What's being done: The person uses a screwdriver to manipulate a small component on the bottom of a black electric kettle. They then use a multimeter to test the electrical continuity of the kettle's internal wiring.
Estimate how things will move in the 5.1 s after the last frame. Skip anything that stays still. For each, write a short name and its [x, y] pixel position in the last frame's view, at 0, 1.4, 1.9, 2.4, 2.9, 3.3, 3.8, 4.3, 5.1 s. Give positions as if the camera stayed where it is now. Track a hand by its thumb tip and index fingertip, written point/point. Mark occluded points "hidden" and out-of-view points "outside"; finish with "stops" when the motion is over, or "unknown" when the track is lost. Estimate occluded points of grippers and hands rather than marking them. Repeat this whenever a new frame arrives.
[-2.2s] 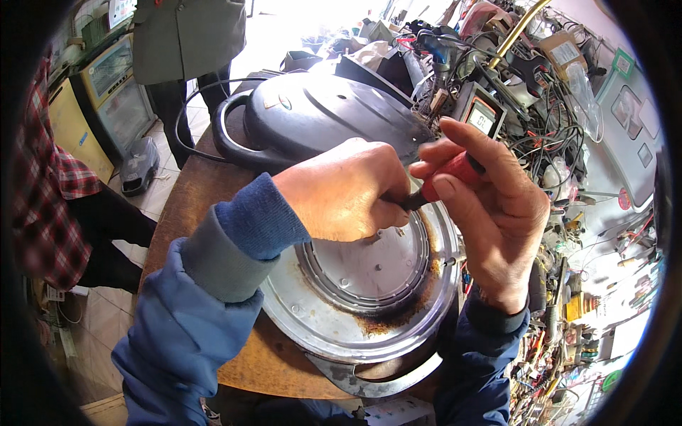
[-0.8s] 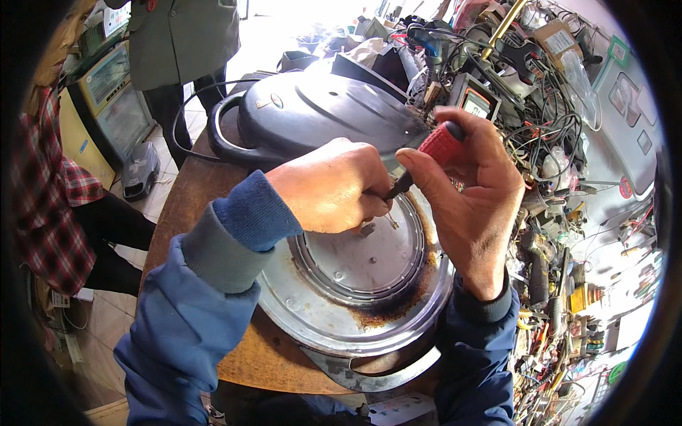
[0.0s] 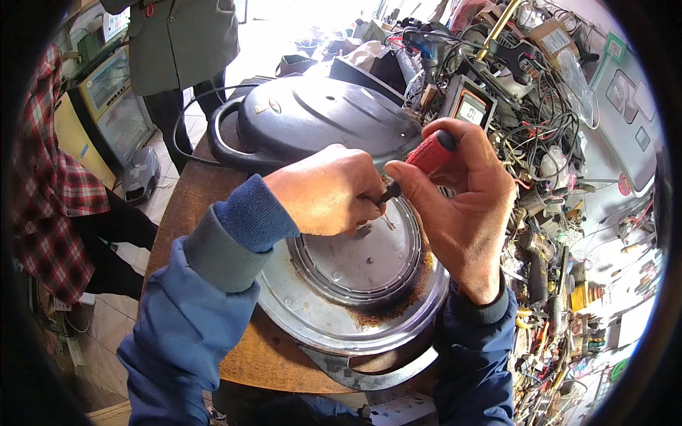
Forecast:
red-handled screwdriver: [422, 163] [418, 158] [412, 158] [418, 145] [417, 145] [418, 146] [413, 145] [414, 149] [524, 139]
left hand: [375, 211]/[366, 211] [376, 213]/[363, 214] [371, 209]/[369, 208] [374, 193]/[367, 189] [372, 195]/[365, 193] [374, 197]/[363, 194] [371, 196]/[362, 192] [371, 198]/[361, 191] [354, 177]/[359, 160]
right hand: [398, 168]/[422, 132] [396, 165]/[420, 131] [392, 168]/[418, 116] [403, 150]/[427, 104] [399, 155]/[426, 101] [403, 157]/[421, 110] [396, 156]/[417, 115] [395, 155]/[411, 108] [492, 136]/[507, 109]

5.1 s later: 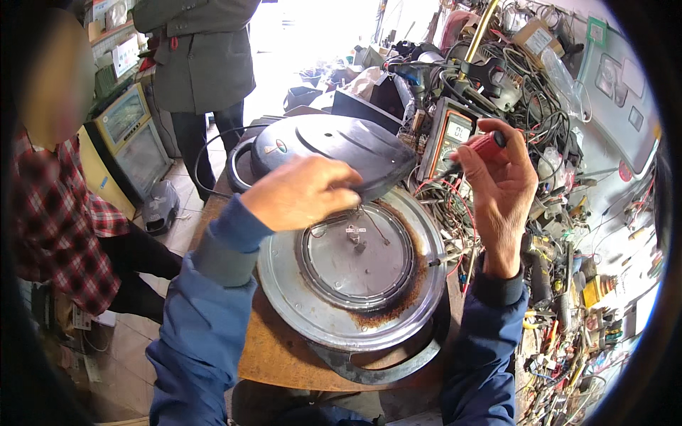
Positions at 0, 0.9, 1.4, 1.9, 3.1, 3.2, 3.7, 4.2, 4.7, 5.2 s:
red-handled screwdriver: [476, 151] hidden hidden hidden [449, 234] stops
red-handled needle-nose pliers: hidden hidden hidden hidden hidden hidden hidden [482, 292] [482, 284] [476, 234]
sleeved wire with small metal connector: hidden [324, 232] [329, 231] [333, 233] [337, 228] [338, 228] [326, 216] [330, 211] stops
left hand: [347, 201]/[351, 187] [322, 240]/[324, 226] [321, 236]/[326, 227] [329, 238]/[330, 229] [333, 231]/[333, 225] [334, 230]/[332, 225] [319, 217]/[321, 212] [322, 206]/[327, 203] [326, 209]/[330, 205] [326, 211]/[326, 209]
right hand: [456, 153]/[468, 127] [389, 239]/[388, 227] [384, 241]/[384, 224] [381, 239]/[383, 226] [376, 237]/[375, 225] [375, 234]/[373, 224] [424, 202]/[421, 197] [487, 247]/[488, 242] [478, 291]/[489, 292] [472, 245]/[475, 241]

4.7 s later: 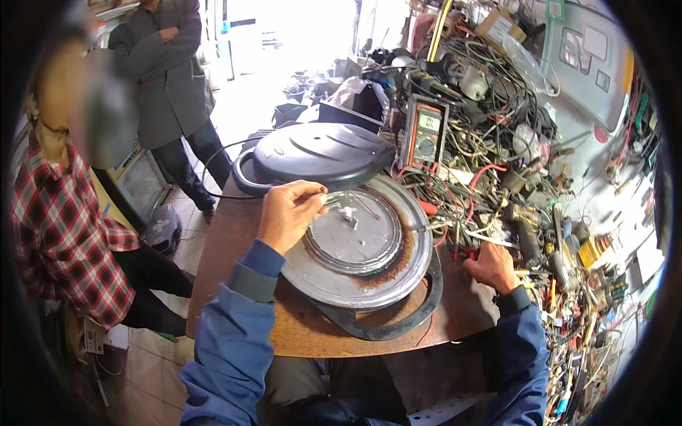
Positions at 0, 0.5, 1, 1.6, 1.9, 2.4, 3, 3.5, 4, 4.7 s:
red-handled needle-nose pliers: [473, 253] [452, 199] [362, 198] [360, 197] [360, 199] [360, 200] [360, 204] [387, 189] [418, 183] [393, 172]
sleeved wire with small metal connector: [325, 195] [326, 195] [316, 197] [316, 197] [317, 198] [317, 198] [318, 199] [321, 202] [328, 193] [336, 179]
left hand: [321, 195]/[324, 193] [322, 197]/[322, 196] [315, 200]/[315, 200] [318, 202]/[315, 200] [317, 203]/[316, 200] [317, 204]/[315, 202] [316, 205]/[316, 203] [318, 211]/[318, 200] [356, 205]/[363, 193] [335, 181]/[334, 181]
right hand: [470, 260]/[482, 261] [450, 210]/[453, 207] [375, 201]/[376, 198] [373, 201]/[375, 193] [372, 202]/[374, 194] [371, 203]/[374, 196] [366, 208]/[372, 205] [394, 192]/[396, 194] [425, 187]/[427, 190] [404, 177]/[403, 177]

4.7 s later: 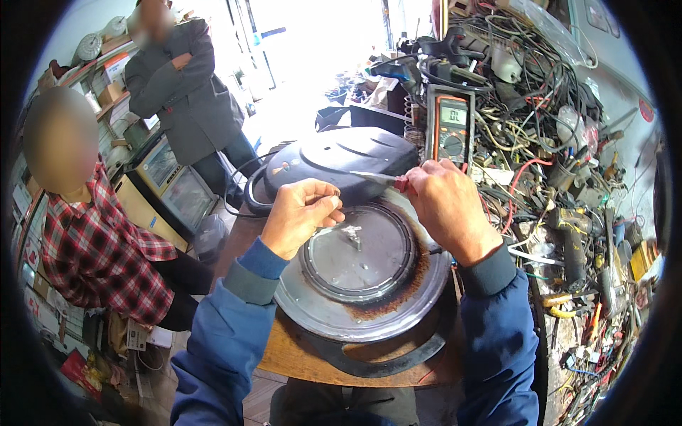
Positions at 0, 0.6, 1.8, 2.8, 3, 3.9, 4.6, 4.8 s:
red-handled needle-nose pliers: [400, 183] [379, 200] [378, 208] [458, 220] [472, 222] stops
sleeved wire with small metal connector: [339, 195] [331, 205] [333, 209] [342, 218] [350, 209] [346, 227] stops
left hand: [336, 198]/[337, 196] [327, 211]/[327, 211] [330, 214]/[328, 215] [332, 222]/[339, 211] [337, 223]/[348, 205] [340, 227]/[348, 209] [342, 235]/[342, 222] [341, 235]/[342, 223]
right hand: [415, 187]/[416, 188] [394, 203]/[389, 182] [387, 212]/[389, 204] [427, 204]/[426, 188] [374, 220]/[357, 209] [378, 229]/[375, 226] stops

